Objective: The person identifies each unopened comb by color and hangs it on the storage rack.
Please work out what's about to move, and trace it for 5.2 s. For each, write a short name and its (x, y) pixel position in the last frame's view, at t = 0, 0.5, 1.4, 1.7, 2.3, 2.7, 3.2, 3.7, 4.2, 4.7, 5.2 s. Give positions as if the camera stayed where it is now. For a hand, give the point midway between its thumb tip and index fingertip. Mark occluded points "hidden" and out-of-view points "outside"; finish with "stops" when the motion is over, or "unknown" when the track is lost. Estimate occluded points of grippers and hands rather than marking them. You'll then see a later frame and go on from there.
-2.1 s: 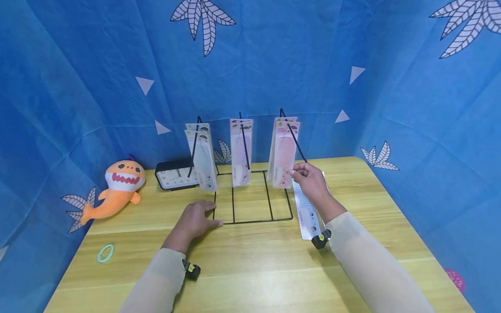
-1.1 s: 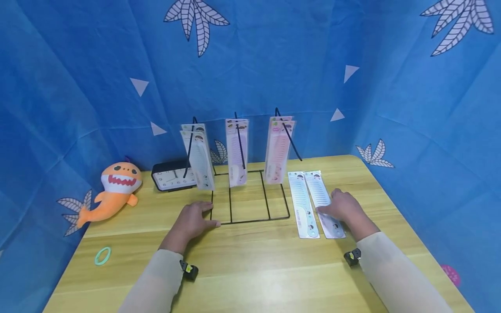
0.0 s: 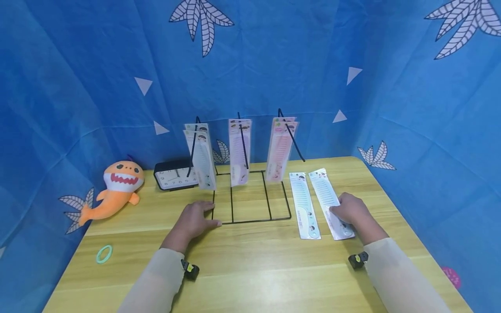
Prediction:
packaged light blue comb: (330, 202) (346, 175) (293, 181) (257, 190) (220, 195) (215, 196) (218, 192) (214, 174) (209, 170) (205, 169) (203, 169)
right hand: (337, 207) (352, 180) (300, 192) (270, 199) (238, 196) (236, 198) (236, 193) (230, 179) (225, 176) (218, 178) (218, 180)

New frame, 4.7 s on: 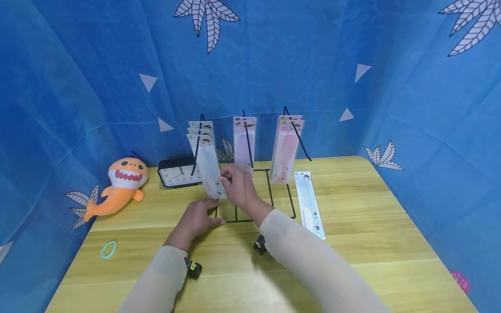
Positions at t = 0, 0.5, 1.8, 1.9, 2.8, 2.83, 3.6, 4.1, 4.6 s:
packaged light blue comb: (308, 203) (308, 203) (311, 201) (311, 202) (325, 196) (326, 195) (346, 152) (326, 164) (259, 203)
right hand: (222, 176) (222, 178) (313, 204) (313, 204) (334, 196) (335, 194) (347, 164) (328, 181) (271, 204)

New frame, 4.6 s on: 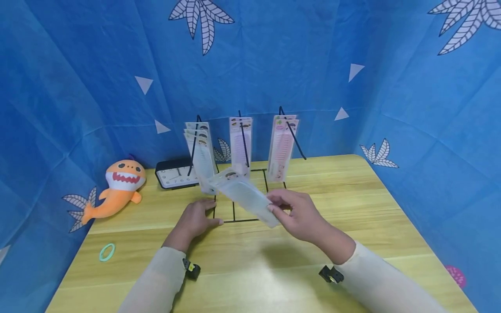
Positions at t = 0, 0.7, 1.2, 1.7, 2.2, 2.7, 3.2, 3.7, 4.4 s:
packaged light blue comb: (247, 197) (216, 195) (220, 195) (217, 181) (210, 176) (206, 174) stops
right hand: (267, 203) (237, 199) (239, 199) (236, 187) (227, 185) (223, 182) (221, 182) (220, 185) (219, 187)

